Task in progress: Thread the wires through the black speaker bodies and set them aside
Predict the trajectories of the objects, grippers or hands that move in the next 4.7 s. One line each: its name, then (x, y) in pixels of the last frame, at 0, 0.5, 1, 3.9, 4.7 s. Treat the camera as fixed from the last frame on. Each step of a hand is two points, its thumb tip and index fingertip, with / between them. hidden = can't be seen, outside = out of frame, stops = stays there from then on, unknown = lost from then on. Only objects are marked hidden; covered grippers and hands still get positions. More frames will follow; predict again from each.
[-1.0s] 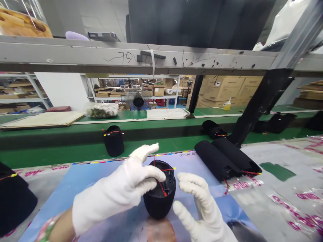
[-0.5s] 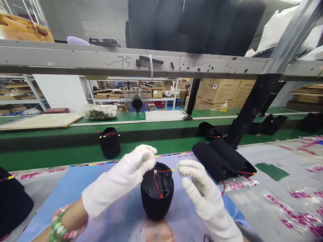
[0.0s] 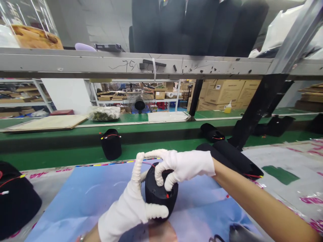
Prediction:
black speaker body with wires: (161, 192) (161, 190) (159, 187) (143, 201) (143, 197)
left hand: (165, 209)/(138, 156) (160, 213)/(135, 161) (150, 222)/(159, 215) (143, 226)/(146, 217) (143, 228)/(147, 223)
right hand: (167, 191)/(162, 188) (158, 163)/(159, 154) (185, 206)/(177, 190) (155, 210)/(148, 208) (165, 211)/(157, 207)

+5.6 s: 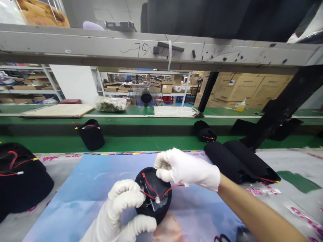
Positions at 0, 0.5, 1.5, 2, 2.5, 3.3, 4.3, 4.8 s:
black speaker body with wires: (153, 196) (120, 131) stops
black speaker body with wires: (225, 163) (215, 166) (196, 171) (164, 193) (166, 194) (164, 198) (167, 198) (166, 200)
left hand: (149, 215)/(141, 199) (142, 236)/(120, 178) (168, 168)/(153, 140) (167, 222)/(147, 169) (171, 225)/(149, 166) (164, 211)/(156, 167) (151, 182)/(155, 163) (142, 176)/(144, 157)
right hand: (163, 176)/(160, 176) (190, 143)/(187, 139) (190, 175)/(195, 142) (158, 240)/(153, 171) (159, 237)/(156, 177) (177, 197)/(161, 167) (174, 200)/(164, 168) (173, 190)/(162, 166)

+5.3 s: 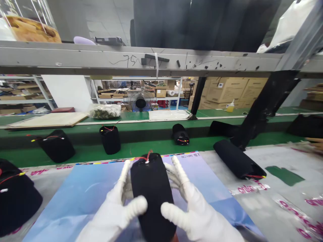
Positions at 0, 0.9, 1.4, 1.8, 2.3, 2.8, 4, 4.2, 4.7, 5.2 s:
black speaker body with wires: (153, 196) (154, 199) (154, 194) (154, 197) (155, 195) (155, 195) (137, 202) (134, 201) (133, 200) (134, 197)
right hand: (166, 206)/(174, 162) (178, 215)/(168, 202) (172, 213)/(166, 208) (167, 207)/(161, 189) (171, 217)/(168, 181) (168, 210)/(160, 185) (154, 211)/(151, 197) (146, 201)/(147, 203) (133, 185)/(143, 199) (146, 211)/(138, 218)

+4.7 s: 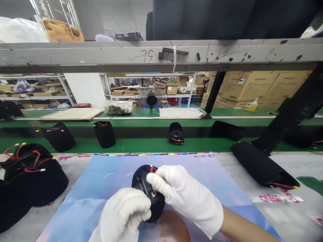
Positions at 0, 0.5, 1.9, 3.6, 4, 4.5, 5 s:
black speaker body with wires: (148, 192) (149, 189) (149, 194) (128, 132) stops
black speaker body with wires: (263, 165) (263, 165) (263, 165) (263, 165) (237, 166) (221, 171) (221, 171)
black speaker body with wires: (176, 133) (176, 133) (176, 133) (176, 133) (192, 157) (195, 177) (197, 177)
black speaker body with wires: (228, 130) (228, 130) (228, 130) (228, 130) (228, 130) (228, 130) (234, 132)
left hand: (143, 206)/(147, 210) (142, 202)/(151, 211) (138, 215)/(133, 188) (168, 138)/(165, 129) (193, 167)/(189, 149) (185, 192)/(180, 169) (179, 180)/(177, 168)
right hand: (149, 177)/(158, 192) (161, 204)/(155, 208) (144, 156)/(146, 159) (266, 149)/(259, 149) (222, 152)/(225, 142) (219, 130)/(221, 127) (225, 130)/(231, 125)

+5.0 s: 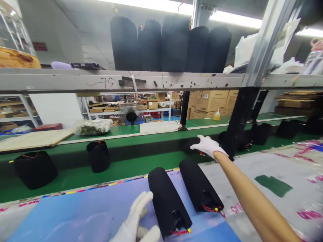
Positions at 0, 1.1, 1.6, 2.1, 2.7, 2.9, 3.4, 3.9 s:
black speaker body with wires: (169, 202) (143, 212) outside outside outside outside outside outside
black speaker body with wires: (198, 145) (215, 185) stops
left hand: (148, 213)/(149, 195) (108, 225)/(102, 201) outside/(111, 232) outside/(115, 239) outside/(111, 238) outside/(106, 237) outside outside/(124, 241)
right hand: (195, 142)/(199, 137) (138, 211)/(154, 174) outside/(145, 233) outside/(144, 233) outside/(133, 235) outside/(128, 235) outside/(125, 237) outside/(133, 240)

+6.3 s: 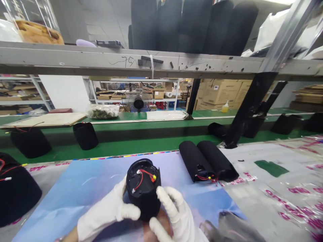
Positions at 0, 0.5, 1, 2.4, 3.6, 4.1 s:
black speaker body with wires: (144, 188) (144, 190) (146, 188) (150, 193) (150, 199) (144, 199)
right hand: (158, 219)/(162, 191) (167, 200)/(160, 190) (155, 207)/(157, 200) unknown

